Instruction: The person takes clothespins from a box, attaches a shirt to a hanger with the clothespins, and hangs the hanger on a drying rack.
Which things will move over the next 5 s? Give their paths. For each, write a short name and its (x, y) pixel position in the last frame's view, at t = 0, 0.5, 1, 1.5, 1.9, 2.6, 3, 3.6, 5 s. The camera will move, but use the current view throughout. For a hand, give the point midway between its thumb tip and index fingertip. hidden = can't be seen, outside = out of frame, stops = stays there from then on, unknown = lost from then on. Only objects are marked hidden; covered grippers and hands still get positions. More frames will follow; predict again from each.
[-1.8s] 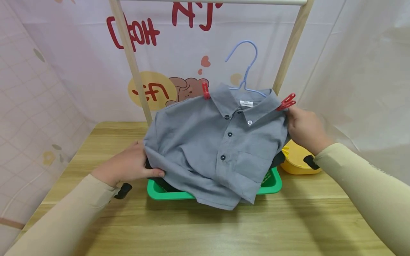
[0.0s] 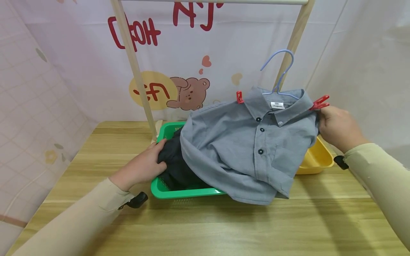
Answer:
gray shirt on blue hanger with red clothespins: (256, 142) (255, 141) (256, 140) (260, 139) (263, 137) (270, 139) (274, 144) (277, 146) (277, 146)
green plastic basket: (216, 166) (213, 165) (204, 164) (193, 163) (186, 163) (171, 165) (165, 167) (160, 166) (153, 167)
black shirt on blue hanger: (179, 169) (180, 166) (176, 163) (169, 160) (168, 159) (164, 161) (160, 162) (157, 162) (149, 163)
left hand: (165, 150) (162, 147) (153, 145) (142, 145) (135, 146) (120, 151) (115, 151) (108, 153) (100, 156)
right hand: (326, 117) (323, 117) (325, 117) (329, 117) (331, 117) (336, 117) (338, 119) stops

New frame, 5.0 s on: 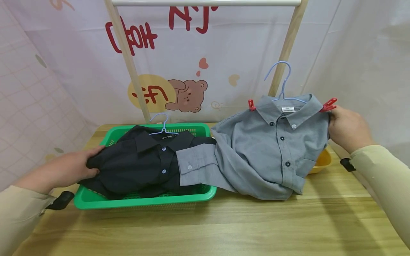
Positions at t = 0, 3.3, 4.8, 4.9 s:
gray shirt on blue hanger with red clothespins: (275, 146) (261, 145) (253, 142) (252, 141)
green plastic basket: (151, 169) (116, 183) stops
black shirt on blue hanger: (147, 164) (122, 178) stops
left hand: (99, 159) (93, 137) (148, 98) (146, 101)
right hand: (336, 118) (324, 110) (308, 103) (308, 102)

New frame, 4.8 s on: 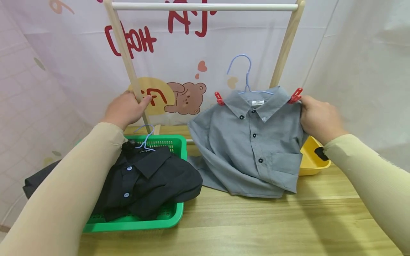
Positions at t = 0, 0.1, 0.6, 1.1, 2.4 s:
gray shirt on blue hanger with red clothespins: (252, 144) (251, 143) (241, 139) (229, 133) (208, 126)
right hand: (306, 105) (306, 105) (296, 101) (281, 95) (247, 81)

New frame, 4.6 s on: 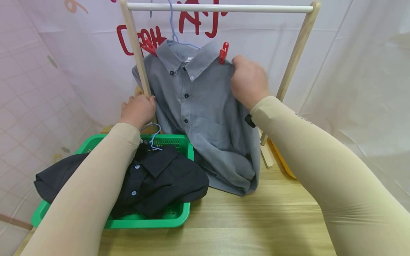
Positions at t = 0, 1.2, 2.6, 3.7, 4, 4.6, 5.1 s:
right hand: (240, 68) (231, 72) (230, 76) (189, 123) (184, 139) (181, 163) (181, 164)

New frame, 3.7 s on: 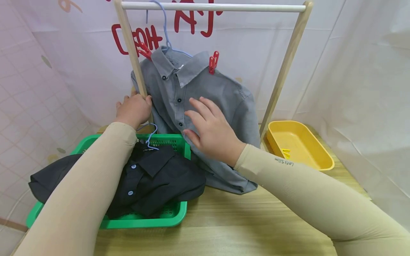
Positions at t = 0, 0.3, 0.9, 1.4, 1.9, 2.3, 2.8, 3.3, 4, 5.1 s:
black shirt on blue hanger: (127, 179) (127, 179) (127, 179) (127, 179) (127, 179) (127, 179) (127, 179) (128, 178) (133, 168) (147, 155)
left hand: (148, 104) (148, 104) (147, 103) (140, 104) (113, 131) (99, 157) (96, 155) (94, 153) (97, 133) (116, 116)
right hand: (186, 122) (181, 137) (178, 162) (178, 163) (178, 163) (178, 164) (180, 167) (182, 163) (191, 143) (208, 117)

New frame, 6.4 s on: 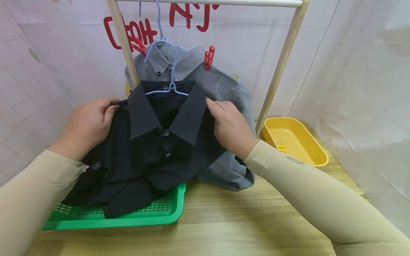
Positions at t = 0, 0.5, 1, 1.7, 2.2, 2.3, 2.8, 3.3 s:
left hand: (118, 103) (116, 102) (112, 100) (110, 100) (110, 99) (110, 100) (108, 102) (107, 102)
right hand: (211, 106) (211, 105) (217, 108) (217, 101) (220, 102) (222, 101) (262, 86) (281, 112)

